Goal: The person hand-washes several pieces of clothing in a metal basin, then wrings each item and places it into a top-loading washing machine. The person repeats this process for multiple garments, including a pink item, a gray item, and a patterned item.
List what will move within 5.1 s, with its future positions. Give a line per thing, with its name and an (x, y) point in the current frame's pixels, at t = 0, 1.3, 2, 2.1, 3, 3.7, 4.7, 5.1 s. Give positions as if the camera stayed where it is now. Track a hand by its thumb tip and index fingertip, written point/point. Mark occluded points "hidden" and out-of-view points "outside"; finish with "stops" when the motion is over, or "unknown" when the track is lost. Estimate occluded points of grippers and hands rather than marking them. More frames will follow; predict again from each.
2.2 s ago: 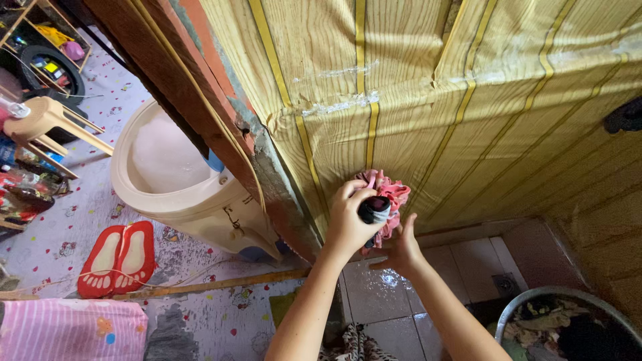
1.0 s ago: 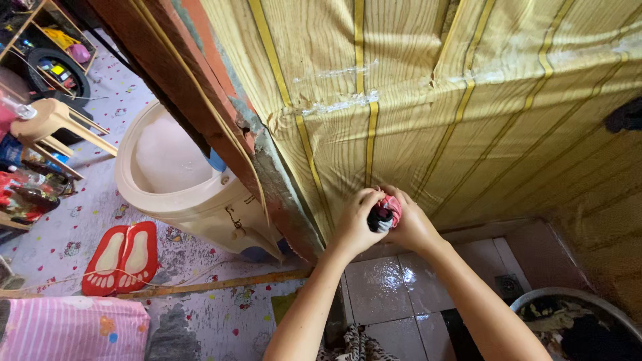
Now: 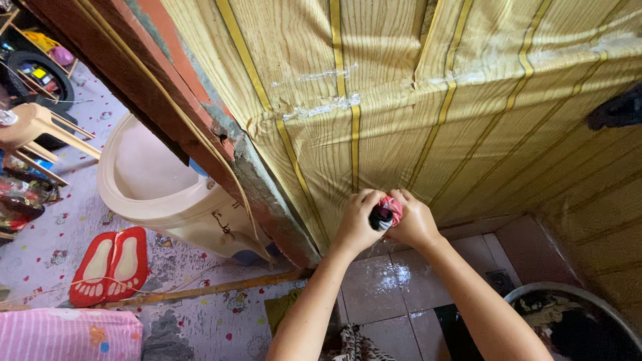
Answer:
pink and black clothing bundle: (385, 213) (245, 219) (154, 205) (152, 192) (183, 160) hidden hidden hidden
left hand: (391, 217)/(384, 198) (253, 230)/(231, 192) (163, 215)/(132, 181) (160, 204)/(133, 170) (180, 168)/(174, 143) (196, 173)/(188, 152) (201, 182)/(189, 162) (206, 191)/(193, 170)
right hand: (382, 225)/(388, 195) (251, 231)/(246, 184) (168, 221)/(156, 177) (164, 210)/(154, 167) (190, 176)/(190, 141) (193, 173)/(195, 152) (202, 187)/(200, 163) (209, 198)/(201, 171)

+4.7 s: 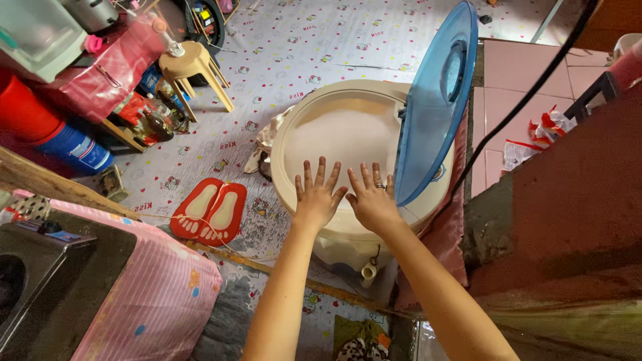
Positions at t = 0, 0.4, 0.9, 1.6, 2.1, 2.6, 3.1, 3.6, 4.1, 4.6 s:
left hand: (347, 190)/(338, 164) (354, 202)/(343, 175) (368, 214)/(354, 185) (400, 241)/(380, 203) (441, 255)/(423, 210) (524, 274)/(505, 213) outside/(634, 213) outside outside outside
right hand: (348, 195)/(350, 169) (352, 210)/(352, 178) (363, 225)/(365, 188) (390, 252)/(389, 208) (427, 268)/(433, 218) (493, 279)/(514, 221) (593, 281)/outside outside outside outside

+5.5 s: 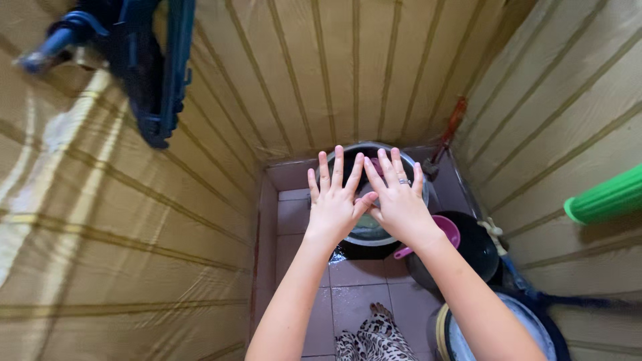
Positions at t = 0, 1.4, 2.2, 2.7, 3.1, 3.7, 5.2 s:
gray garment: (375, 193) (375, 193) (375, 193) (375, 193) (361, 184) (368, 183) (384, 175)
left hand: (377, 196)/(361, 156) (382, 204)/(373, 177) (371, 232)/(364, 212) (368, 235)/(361, 218) (366, 240)/(358, 222) (366, 242)/(360, 217) (364, 216)/(368, 210)
right hand: (367, 205)/(368, 161) (376, 211)/(376, 181) (371, 238)/(370, 216) (366, 234)/(367, 218) (368, 226)/(365, 213) (367, 225)/(372, 214) (399, 225)/(396, 219)

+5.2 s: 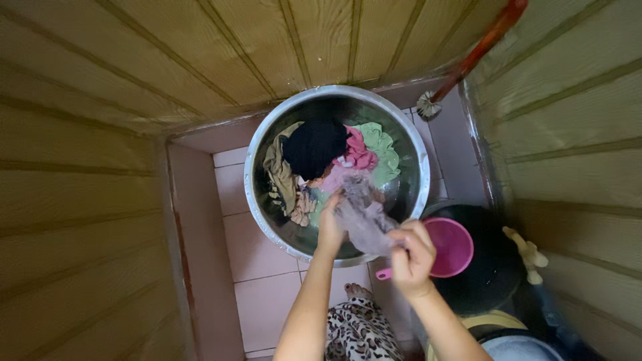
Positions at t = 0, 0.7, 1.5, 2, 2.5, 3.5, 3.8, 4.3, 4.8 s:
gray garment: (365, 218) (364, 225) (349, 230) (346, 236) (348, 242) (334, 242) (336, 238) (345, 233) (344, 236)
left hand: (339, 200)/(345, 189) (363, 242)/(356, 221) (337, 223)/(324, 209) (337, 226)/(331, 207) (334, 221)/(337, 214) (350, 216)/(351, 218) (353, 216)/(345, 219) (355, 218)/(347, 219) (350, 207)/(339, 210)
right hand: (396, 245)/(392, 237) (383, 208)/(361, 217) (367, 211)/(353, 214) (367, 214)/(345, 219) (350, 228)/(353, 220) (330, 267)/(332, 256) (334, 267)/(331, 256) (336, 266)/(334, 258) (344, 266)/(336, 253)

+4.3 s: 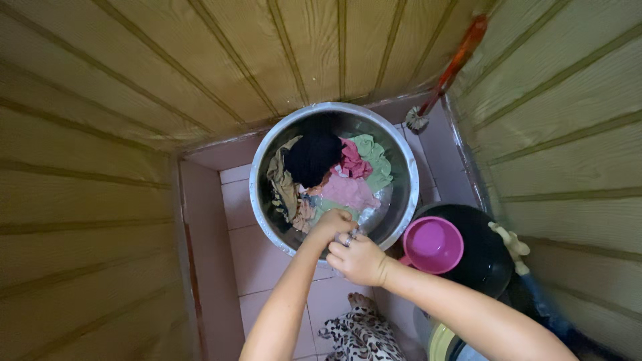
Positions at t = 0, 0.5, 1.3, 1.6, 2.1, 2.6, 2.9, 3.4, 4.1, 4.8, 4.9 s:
gray garment: (346, 239) (345, 240) (280, 219) (229, 239) (144, 301) outside outside outside outside hidden hidden
left hand: (355, 226)/(348, 228) (349, 215)/(339, 218) (257, 201)/(251, 196) (205, 234)/(199, 225) (124, 300)/(112, 298) outside outside outside outside unknown
right hand: (339, 268)/(337, 260) (347, 268)/(338, 255) (289, 233)/(290, 199) (250, 255)/(224, 213) (180, 310)/(125, 280) outside outside outside outside unknown

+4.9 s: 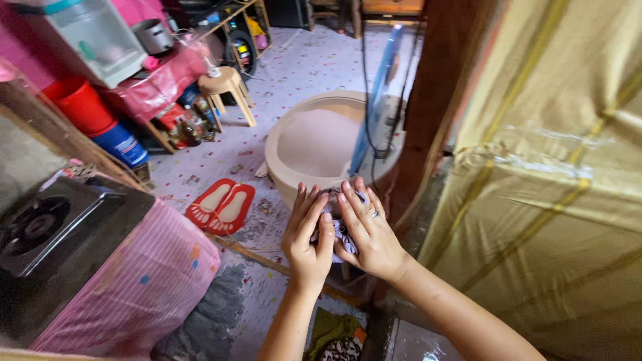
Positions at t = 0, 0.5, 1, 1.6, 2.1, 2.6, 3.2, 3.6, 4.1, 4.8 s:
gray garment: (337, 223) (297, 212) (295, 184) (313, 164) hidden hidden hidden hidden hidden hidden
left hand: (324, 213)/(322, 194) (282, 201)/(279, 184) (285, 172)/(284, 160) (312, 151)/(312, 146) (314, 155)/(317, 150) (315, 161)/(315, 150) (314, 163)/(315, 152) (316, 164)/(316, 152) (325, 167)/(324, 154) (331, 174)/(327, 153)
right hand: (334, 238)/(341, 194) (297, 228)/(297, 183) (297, 198)/(297, 158) (316, 166)/(319, 146) (318, 169)/(323, 149) (317, 168)/(323, 149) (316, 173)/(322, 152) (320, 176)/(324, 154) (328, 179)/(331, 156) (340, 184)/(343, 156)

